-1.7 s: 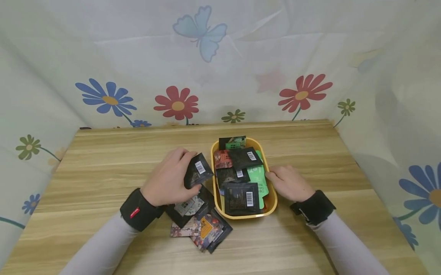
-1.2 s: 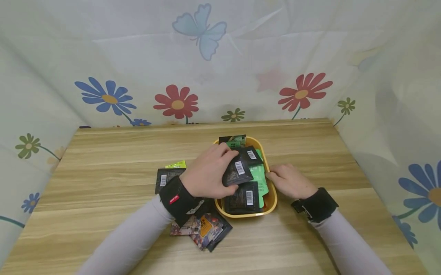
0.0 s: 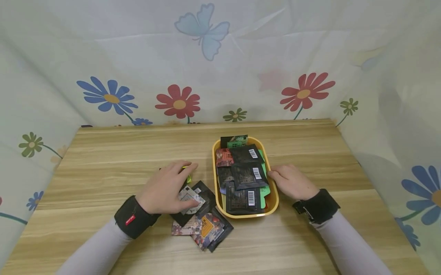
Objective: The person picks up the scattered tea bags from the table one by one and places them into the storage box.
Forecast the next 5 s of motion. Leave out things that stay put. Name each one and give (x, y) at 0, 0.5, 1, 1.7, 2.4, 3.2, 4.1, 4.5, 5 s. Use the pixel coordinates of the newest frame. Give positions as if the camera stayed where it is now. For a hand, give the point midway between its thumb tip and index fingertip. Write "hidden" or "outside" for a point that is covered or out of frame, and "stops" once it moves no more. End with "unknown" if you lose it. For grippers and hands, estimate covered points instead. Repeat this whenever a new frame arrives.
white and black patterned tea bag: (189, 202) (188, 203) (189, 204) (187, 192) (227, 153) (241, 151) stops
black tea bag with barcode: (169, 177) (169, 177) (169, 177) (169, 177) (169, 177) (169, 177) (174, 188) (174, 186) (172, 176)
left hand: (202, 182) (195, 201) (196, 200) (193, 188) (231, 152) (216, 159) (186, 186) (185, 186) (182, 175)

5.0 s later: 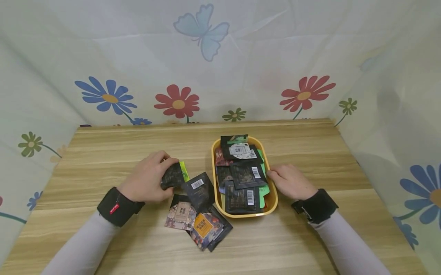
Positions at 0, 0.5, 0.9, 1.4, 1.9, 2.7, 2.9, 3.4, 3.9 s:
black tea bag with barcode: (172, 176) (195, 166) (226, 165) (236, 177) stops
left hand: (181, 175) (206, 165) (235, 163) (256, 165) (228, 171) (191, 174) (188, 172) (185, 172) (196, 173)

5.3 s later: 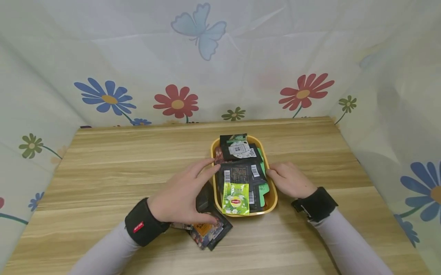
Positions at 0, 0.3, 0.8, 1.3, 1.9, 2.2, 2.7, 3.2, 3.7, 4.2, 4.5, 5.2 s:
pink and black patterned tea bag: (181, 226) (181, 226) (179, 213) (180, 214) (174, 218) (178, 205) (207, 167) (228, 152) stops
black tea bag with barcode: (205, 198) (205, 198) (205, 198) (205, 198) (205, 198) (205, 198) (205, 198) (205, 198) (205, 198) (205, 198) (200, 190) (203, 190)
left hand: (223, 191) (203, 197) (190, 206) (189, 207) (182, 215) (187, 201) (214, 165) (238, 146) (220, 154) (210, 170) (213, 179) (214, 184)

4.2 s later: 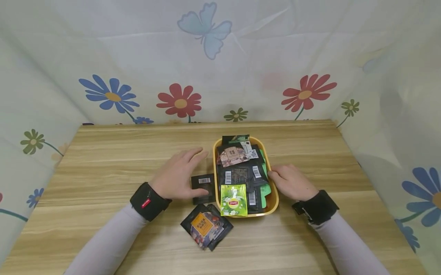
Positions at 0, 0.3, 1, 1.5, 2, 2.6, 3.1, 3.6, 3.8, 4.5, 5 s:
black tea bag with barcode: (204, 188) (204, 189) (206, 189) (206, 188) (206, 185) (201, 182) (194, 165) (224, 152) (238, 151) (246, 159) (246, 159)
left hand: (212, 170) (215, 179) (215, 184) (214, 184) (213, 181) (210, 180) (202, 164) (231, 152) (244, 151) (229, 160) (208, 194)

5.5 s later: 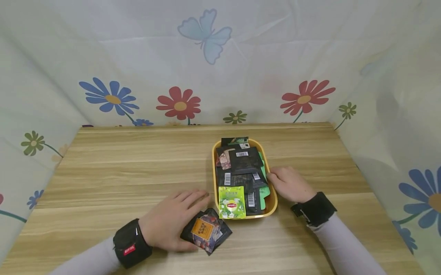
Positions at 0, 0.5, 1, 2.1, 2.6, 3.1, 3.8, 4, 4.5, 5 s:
orange-label patterned tea bag: (203, 230) (203, 231) (203, 231) (193, 217) (199, 172) (236, 152) stops
black tea bag with barcode: (221, 232) (221, 232) (221, 232) (221, 232) (221, 232) (221, 232) (221, 232) (221, 232) (221, 232) (210, 235)
left hand: (210, 220) (211, 227) (211, 230) (200, 213) (205, 173) (241, 151) (215, 170) (210, 183) (211, 217) (216, 233)

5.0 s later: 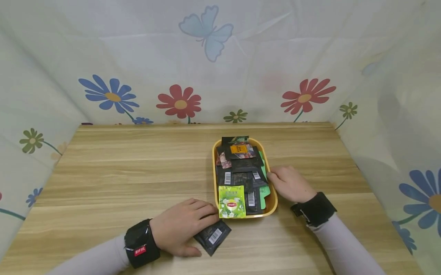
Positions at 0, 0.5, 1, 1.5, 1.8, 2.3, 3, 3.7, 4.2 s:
black tea bag with barcode: (212, 235) (207, 237) (200, 226) (186, 197) (207, 188) (238, 167) (245, 161) stops
left hand: (216, 232) (216, 232) (208, 222) (196, 196) (214, 186) (244, 167) (252, 157) (203, 157) (174, 165)

